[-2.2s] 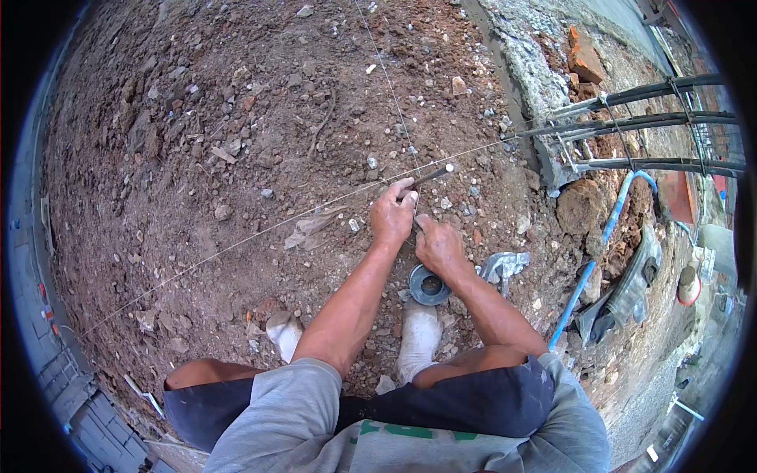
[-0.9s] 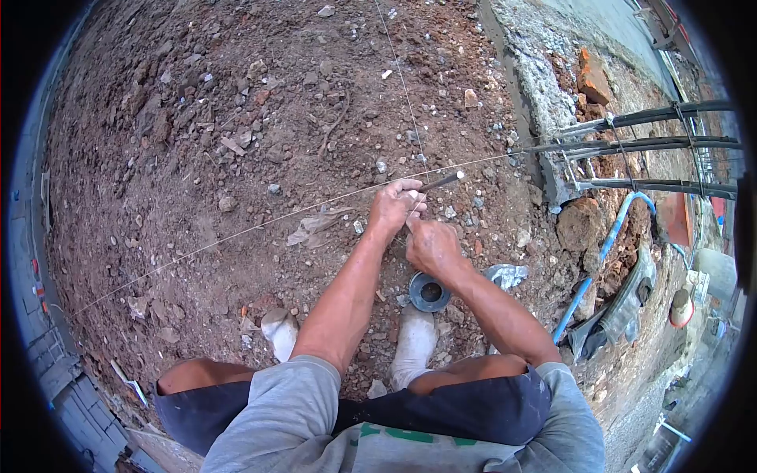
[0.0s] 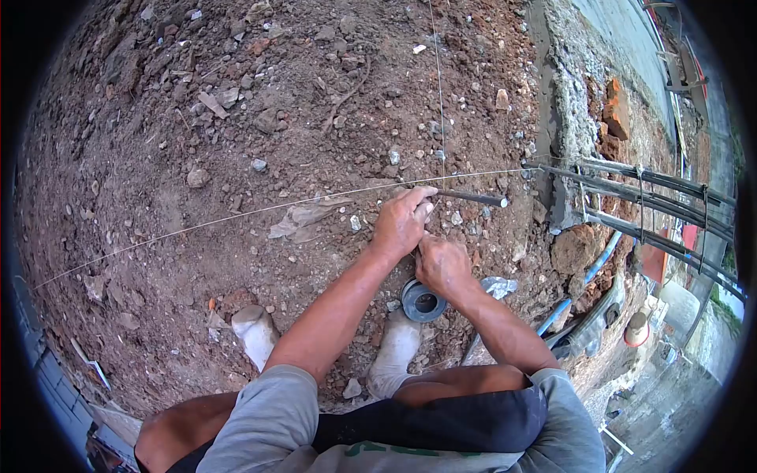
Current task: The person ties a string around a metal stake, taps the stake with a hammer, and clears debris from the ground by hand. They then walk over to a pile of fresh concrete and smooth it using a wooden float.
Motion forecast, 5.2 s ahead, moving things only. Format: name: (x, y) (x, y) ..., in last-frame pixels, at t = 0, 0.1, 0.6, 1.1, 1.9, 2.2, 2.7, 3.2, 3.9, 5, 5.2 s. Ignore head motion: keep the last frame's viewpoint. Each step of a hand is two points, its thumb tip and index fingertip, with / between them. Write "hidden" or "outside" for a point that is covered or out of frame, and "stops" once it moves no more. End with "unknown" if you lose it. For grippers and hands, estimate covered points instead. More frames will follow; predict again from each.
thin white string: (442, 148) (443, 147) (442, 148) (445, 151) (474, 162) (492, 180) (528, 192) (526, 167) (505, 147) (501, 135) (500, 138)
left hand: (428, 208)/(431, 190) (430, 207)/(432, 190) (424, 202)/(431, 189) (421, 199)/(427, 192) (442, 207)/(439, 196) (485, 190)/(494, 179) (520, 165)/(509, 155) (517, 154)/(499, 146) (501, 150)/(492, 143) (500, 139)/(492, 131) (490, 140)/(482, 134)
right hand: (423, 254)/(426, 250) (423, 254)/(428, 251) (421, 252)/(422, 248) (419, 245)/(418, 237) (475, 250)/(469, 246) (492, 265)/(483, 258) (533, 259)/(522, 253) (547, 187)/(545, 174) (516, 152)/(510, 154) (502, 134)/(494, 140) (517, 135)/(508, 133)

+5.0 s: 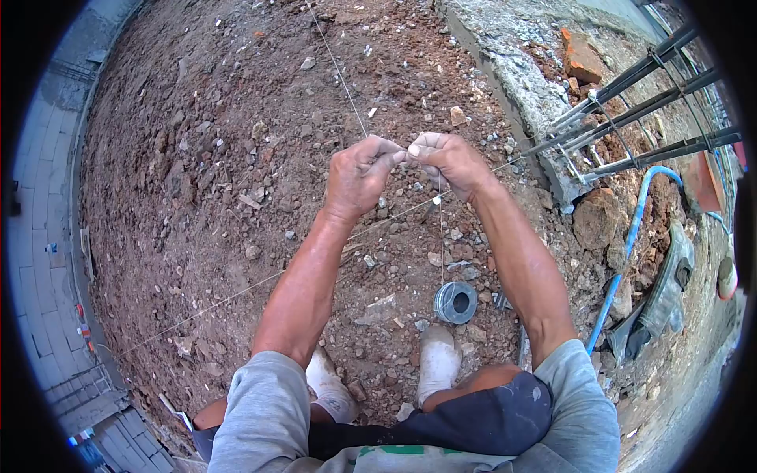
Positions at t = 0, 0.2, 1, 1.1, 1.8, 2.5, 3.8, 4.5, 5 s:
thin white string: (407, 151) (409, 153) (409, 152) (408, 152) (431, 149) (435, 192) (427, 199) (425, 206) (430, 214)
left hand: (400, 156)/(396, 153) (398, 160)/(395, 158) (395, 153)/(394, 154) (399, 154)/(398, 154) (421, 153)/(421, 153) (425, 190)/(420, 186) (416, 200)/(414, 195) (408, 203)/(413, 201) (412, 207)/(418, 206)
right hand: (411, 150)/(410, 157) (419, 144)/(417, 146) (429, 152)/(428, 144) (422, 158)/(420, 154) (441, 151)/(438, 154) (448, 197)/(442, 199) (440, 203)/(438, 207) (432, 219)/(433, 223) (438, 240)/(439, 235)

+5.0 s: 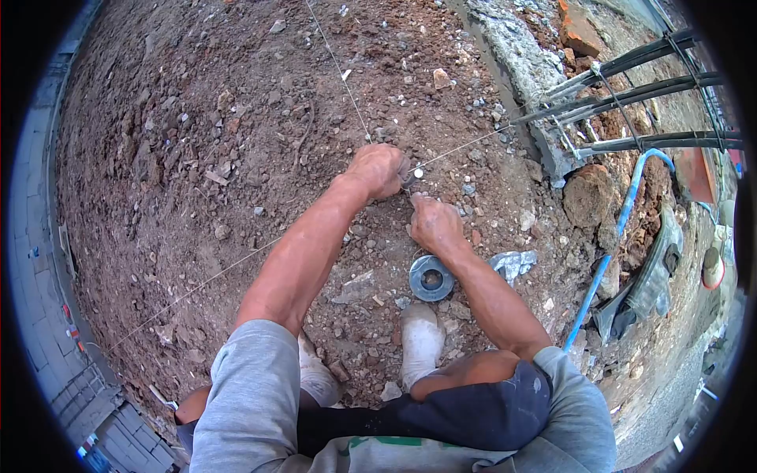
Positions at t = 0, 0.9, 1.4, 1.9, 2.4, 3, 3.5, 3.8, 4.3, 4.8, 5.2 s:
thin white string: (409, 184) (375, 129) (386, 147) (394, 158) (393, 158) (392, 153) (393, 156) (387, 148) (382, 135) (379, 131) (385, 135)
left hand: (390, 177)/(397, 175) (390, 179)/(398, 179) (392, 193)/(390, 178) (412, 193)/(415, 196) (404, 189)/(413, 187) (409, 195)/(415, 194) (424, 218)/(421, 219) (427, 239)/(427, 235) (388, 156)/(378, 161) (393, 158)/(387, 160) (395, 165)/(389, 167)
right hand: (419, 212)/(420, 207) (426, 230)/(426, 226) (427, 236)/(425, 228) (429, 237)/(427, 231) (423, 241)/(421, 237) (433, 194)/(431, 189) (410, 191)/(411, 188) (423, 196)/(413, 197) (423, 190)/(420, 194) (427, 192)/(422, 195) (433, 194)/(427, 195)

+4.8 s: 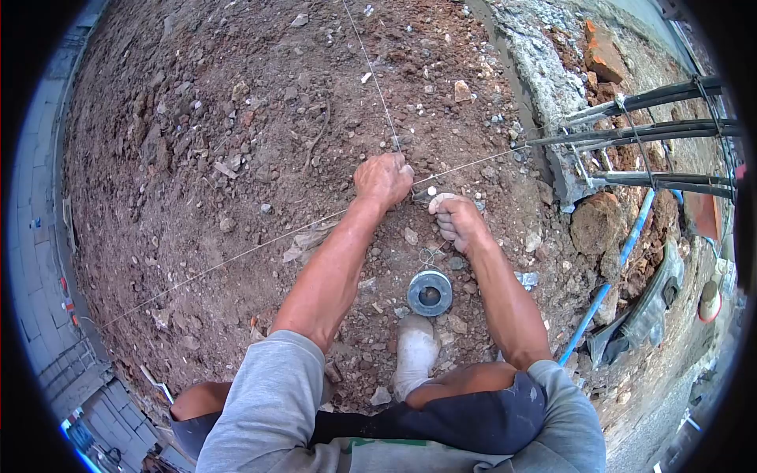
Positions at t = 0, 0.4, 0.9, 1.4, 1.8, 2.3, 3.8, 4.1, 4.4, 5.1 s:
thin white string: (395, 140) (400, 144) (407, 143) (419, 140) (423, 144) (415, 140) (406, 173) (408, 174) (408, 175) (413, 194)
left hand: (407, 169)/(400, 170) (408, 176)/(401, 176) (419, 172)/(403, 178) (424, 175)/(411, 176) (424, 178)/(409, 178) (420, 175)/(410, 180) (414, 212)/(409, 218) (411, 208)/(413, 212) (412, 213)/(412, 215) (404, 227)/(411, 221)
right hand: (438, 207)/(432, 209) (443, 208)/(437, 209) (438, 190)/(434, 192) (446, 206)/(440, 205) (447, 190)/(439, 189) (448, 182)/(442, 180) (394, 260)/(399, 242) (395, 268)/(395, 252) (396, 278)/(396, 265) (435, 284)/(446, 260)

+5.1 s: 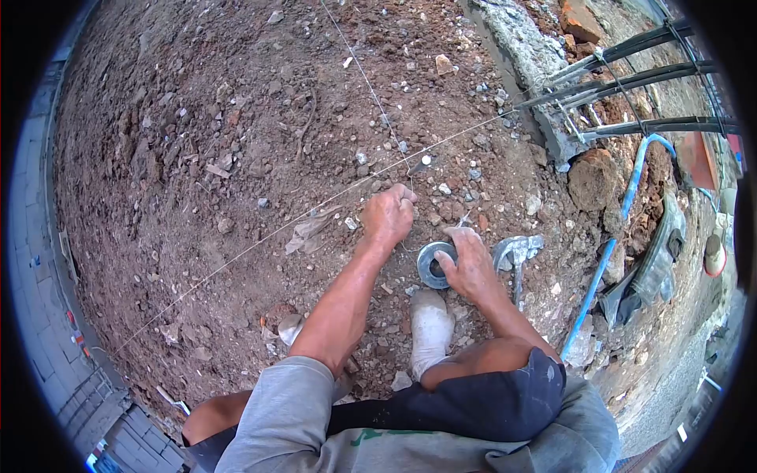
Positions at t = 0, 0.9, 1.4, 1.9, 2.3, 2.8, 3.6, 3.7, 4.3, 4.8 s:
blue-grey string spool: (436, 265) (482, 325) (480, 339) (483, 329) (488, 317) (469, 283) (451, 240) (456, 237) (489, 236) (478, 230)
thin white string: (408, 169) (431, 202) (435, 233) (426, 223) (432, 227) (421, 207) (414, 187) stops
left hand: (403, 203)/(409, 197) (451, 229)/(448, 236) (480, 305)/(445, 302) (475, 343)/(466, 319) (484, 324)/(472, 301) (456, 276)/(448, 269) (441, 229)/(438, 228) (441, 230)/(438, 229) (453, 221)/(451, 229) (450, 228)/(447, 235)
right hand: (442, 254)/(450, 230) (487, 315)/(477, 299) (487, 333)/(472, 323) (482, 333)/(490, 314) (494, 319)/(491, 289) (469, 284)/(484, 250) (458, 227)/(452, 205) (461, 226)/(463, 198) (490, 241)/(496, 229) (480, 233)/(486, 212)

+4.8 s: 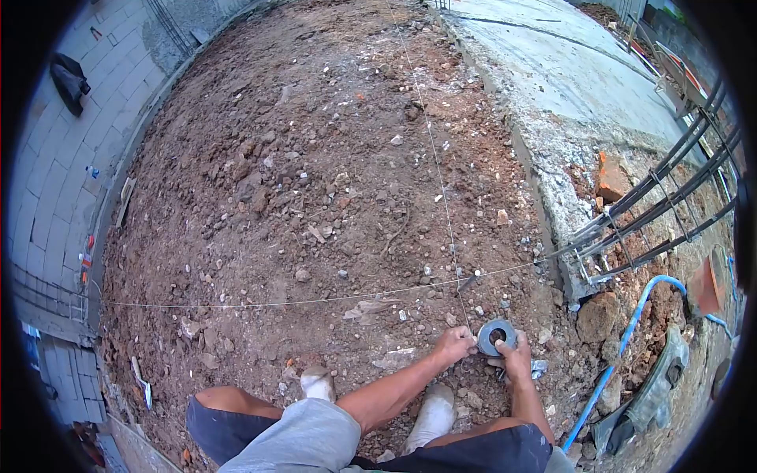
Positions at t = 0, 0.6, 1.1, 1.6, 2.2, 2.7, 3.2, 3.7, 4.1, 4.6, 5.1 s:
blue-grey string spool: (497, 338) (480, 322) (477, 309) (471, 304) (478, 308) (490, 308) (508, 330) (544, 370) (554, 362) stops
thin white string: (461, 300) (460, 295) (458, 286) (458, 282) (454, 268) (456, 270) (456, 269) (457, 267) (457, 272) (457, 283) (458, 286)
left hand: (475, 338)/(472, 343) (475, 317)/(470, 323) (472, 307)/(473, 326) (458, 312)/(450, 316) (456, 292)/(455, 286) (459, 299)/(457, 289) (456, 294)/(455, 288) (465, 293)/(458, 287) (456, 298)/(457, 295) (458, 308)/(457, 311) (450, 313)/(450, 314)
right hand: (498, 342)/(506, 330) (488, 324)/(479, 306) (487, 306)/(493, 295) (480, 298)/(490, 292) (490, 306)/(497, 296) (499, 309)/(506, 303) (505, 329)/(504, 321) (547, 367)/(547, 358) (523, 326)/(530, 314) (460, 294)/(460, 297) (460, 303)/(456, 303)

